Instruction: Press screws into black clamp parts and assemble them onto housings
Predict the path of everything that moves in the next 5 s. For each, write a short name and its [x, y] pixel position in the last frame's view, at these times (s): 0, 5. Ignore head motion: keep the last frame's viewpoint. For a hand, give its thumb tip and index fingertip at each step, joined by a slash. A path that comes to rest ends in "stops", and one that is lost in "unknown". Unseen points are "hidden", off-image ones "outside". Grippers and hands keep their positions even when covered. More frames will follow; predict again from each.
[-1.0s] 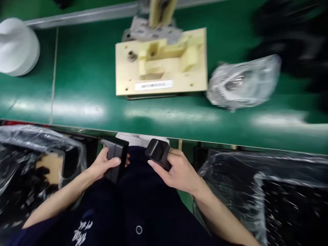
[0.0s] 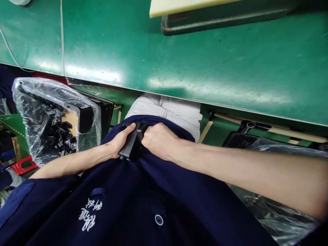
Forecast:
left hand: [135, 119]/[135, 134] [136, 70]/[129, 56]

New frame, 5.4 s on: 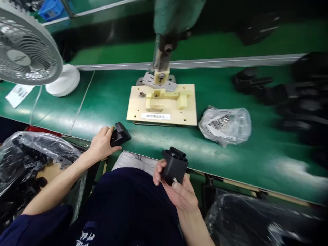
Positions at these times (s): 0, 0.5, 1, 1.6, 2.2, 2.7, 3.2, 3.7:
black plastic housing: [119, 135] [121, 162] [113, 187] [113, 194] [110, 182] [110, 164] [145, 152] [218, 136]
black clamp with knob: [174, 167] [147, 170] [127, 181] [123, 189] [123, 188] [129, 158] [172, 144] [294, 126]
left hand: [119, 145]/[114, 128] [123, 159]/[126, 164] [115, 172]/[121, 185] [117, 176]/[121, 194] [109, 175]/[115, 186] [107, 162]/[115, 160] [147, 151]/[146, 145] [139, 149]/[140, 137]
right hand: [172, 177]/[162, 167] [141, 175]/[145, 179] [133, 186]/[136, 186] [132, 188]/[135, 197] [118, 190]/[124, 190] [118, 182]/[120, 168] [143, 176]/[149, 160] [207, 157]/[208, 147]

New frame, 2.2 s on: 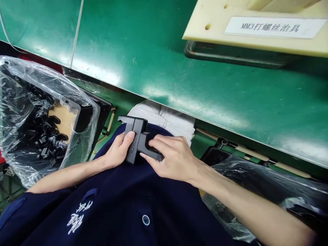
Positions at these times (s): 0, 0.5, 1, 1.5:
black plastic housing: [134, 138] [140, 119] [235, 108] hidden
black clamp with knob: [151, 147] [173, 114] outside hidden
left hand: [134, 130]/[138, 141] [138, 117]/[144, 114] [259, 107]/[236, 93] [231, 99]/[226, 74]
right hand: [144, 148]/[151, 148] [151, 144]/[150, 125] [219, 151]/[226, 123] unknown

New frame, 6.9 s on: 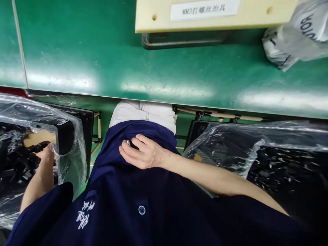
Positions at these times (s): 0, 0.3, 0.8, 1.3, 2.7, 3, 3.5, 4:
black knob screw: [133, 144] [138, 149] [162, 126] [155, 137] hidden hidden outside outside
black ribbed curved clamp part: hidden hidden [117, 138] [138, 137] [165, 139] [224, 123] outside outside
right hand: [124, 150]/[122, 148] [129, 155]/[125, 152] [154, 128]/[157, 116] [151, 135]/[146, 127] [180, 131]/[161, 127] [255, 122]/[223, 100] outside [230, 35]/outside

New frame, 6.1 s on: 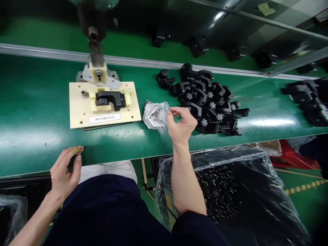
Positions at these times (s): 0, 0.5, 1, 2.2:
left hand: [79, 155]/[83, 149] [82, 154]/[87, 148] [88, 154]/[89, 146] [100, 154]/[98, 140]
right hand: [169, 111]/[166, 109] [161, 121]/[160, 122] [137, 143]/[139, 143] [108, 149]/[106, 154]

